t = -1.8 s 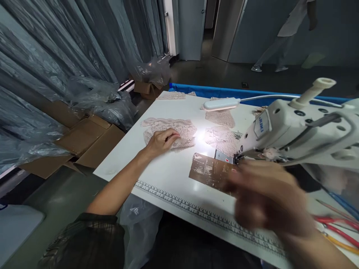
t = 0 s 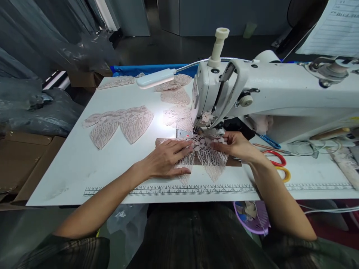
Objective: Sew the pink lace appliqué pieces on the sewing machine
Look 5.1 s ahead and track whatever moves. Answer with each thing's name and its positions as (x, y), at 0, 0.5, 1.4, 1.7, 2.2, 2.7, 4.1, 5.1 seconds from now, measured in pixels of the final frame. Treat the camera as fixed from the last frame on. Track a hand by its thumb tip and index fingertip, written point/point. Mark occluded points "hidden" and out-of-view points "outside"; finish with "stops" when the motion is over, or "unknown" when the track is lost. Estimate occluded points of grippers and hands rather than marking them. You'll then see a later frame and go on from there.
pink lace appliqué piece: (197, 154) (179, 159) (180, 156) (181, 156) (183, 157) (183, 157) (184, 153) (185, 153)
left hand: (191, 172)/(194, 150) (182, 154)/(177, 135) (180, 151)/(174, 135) (182, 152)/(175, 135) (183, 154)/(176, 137) (182, 154)/(175, 136) (192, 146)/(192, 136) (192, 147)/(194, 143)
right hand: (209, 146)/(210, 146) (199, 142)/(196, 141) (198, 146)/(190, 139) (198, 149)/(189, 145) (199, 149)/(190, 144) (203, 155)/(191, 155) (202, 153)/(192, 150) (201, 153)/(192, 150)

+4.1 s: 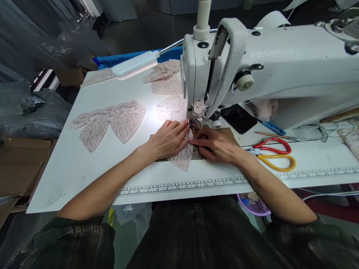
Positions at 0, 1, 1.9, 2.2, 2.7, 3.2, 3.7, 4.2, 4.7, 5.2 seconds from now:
pink lace appliqué piece: (181, 149) (181, 148) (182, 143) (182, 142) (181, 138) (180, 137) stops
left hand: (188, 141)/(189, 129) (189, 141)/(190, 137) (188, 138)/(190, 129) (189, 137)/(190, 128) (182, 123)/(183, 119) unknown
right hand: (199, 147)/(188, 145) (198, 147)/(189, 145) (198, 140)/(191, 134) (198, 141)/(190, 135) (198, 142)/(190, 136) (200, 140)/(191, 133) (208, 129)/(203, 135) (195, 151)/(191, 138) (202, 135)/(200, 135) (202, 138)/(192, 132)

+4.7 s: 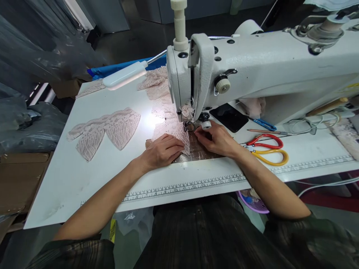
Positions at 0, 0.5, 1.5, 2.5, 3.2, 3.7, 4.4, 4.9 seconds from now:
pink lace appliqué piece: (174, 137) (174, 138) (173, 137) (173, 134) (172, 131) (171, 129) (169, 123) (168, 120)
left hand: (182, 151)/(185, 151) (181, 153)/(183, 154) (182, 154)/(182, 156) (180, 161)/(182, 158) (182, 158)/(184, 149) (184, 155)/(186, 140) (184, 151)/(183, 135) (185, 150)/(184, 132)
right hand: (196, 137)/(194, 137) (197, 140)/(186, 135) (194, 147)/(184, 145) (193, 147)/(184, 144) (193, 143)/(184, 137) (193, 143)/(184, 137) (193, 140)/(184, 135) (199, 126)/(195, 131)

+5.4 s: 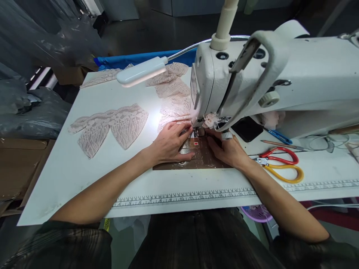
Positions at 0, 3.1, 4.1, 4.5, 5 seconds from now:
pink lace appliqué piece: (109, 126) (114, 131) (2, 139) outside (190, 178)
left hand: (195, 155)/(194, 134) (118, 128)/(121, 128) outside unknown

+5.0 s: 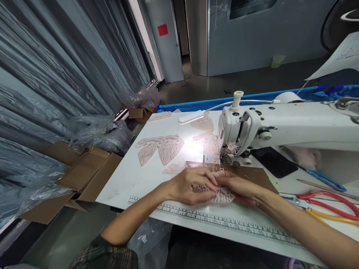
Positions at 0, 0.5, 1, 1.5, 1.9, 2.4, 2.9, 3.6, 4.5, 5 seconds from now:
pink lace appliqué piece: (216, 188) (235, 210) (223, 182) (224, 179) (221, 202) (222, 191) (224, 182) (217, 188) (211, 183) (212, 184)
left hand: (217, 199)/(222, 194) (212, 208)/(211, 204) (206, 169)/(205, 165) (208, 170)/(206, 164) (225, 199)/(236, 182) (212, 183)/(203, 180) (203, 166)/(200, 159) (218, 178)/(214, 166) (212, 176)/(207, 164) (212, 179)/(206, 163)
right hand: (208, 182)/(210, 185) (243, 194)/(236, 201) (238, 166)/(241, 173) (246, 160)/(252, 167) (215, 204)/(225, 207) (236, 182)/(237, 185) (238, 170)/(240, 169) (218, 171)/(218, 168) (228, 176)/(219, 167) (231, 180)/(221, 175)

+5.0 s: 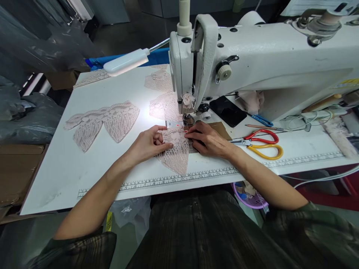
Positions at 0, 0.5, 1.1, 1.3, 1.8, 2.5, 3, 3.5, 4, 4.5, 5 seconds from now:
pink lace appliqué piece: (176, 150) (175, 150) (175, 149) (174, 148) (176, 150) (176, 143) (176, 142) (176, 143) (177, 141) (177, 137) (177, 137)
left hand: (174, 146)/(168, 130) (174, 145)/(169, 130) (172, 146)/(169, 129) (170, 141)/(168, 128) (181, 143)/(183, 134) (179, 135)/(182, 125) (181, 135)/(184, 124) (181, 135)/(184, 125) (181, 138)/(184, 129) (182, 132)/(183, 124) (183, 131)/(183, 123)
right hand: (193, 141)/(184, 139) (194, 148)/(183, 148) (194, 149)/(183, 147) (193, 148)/(183, 148) (194, 150)/(183, 147) (192, 142)/(182, 139) (193, 141)/(183, 138) (192, 140)/(183, 138) (192, 140)/(184, 134) (191, 135)/(185, 128) (191, 134)/(185, 128)

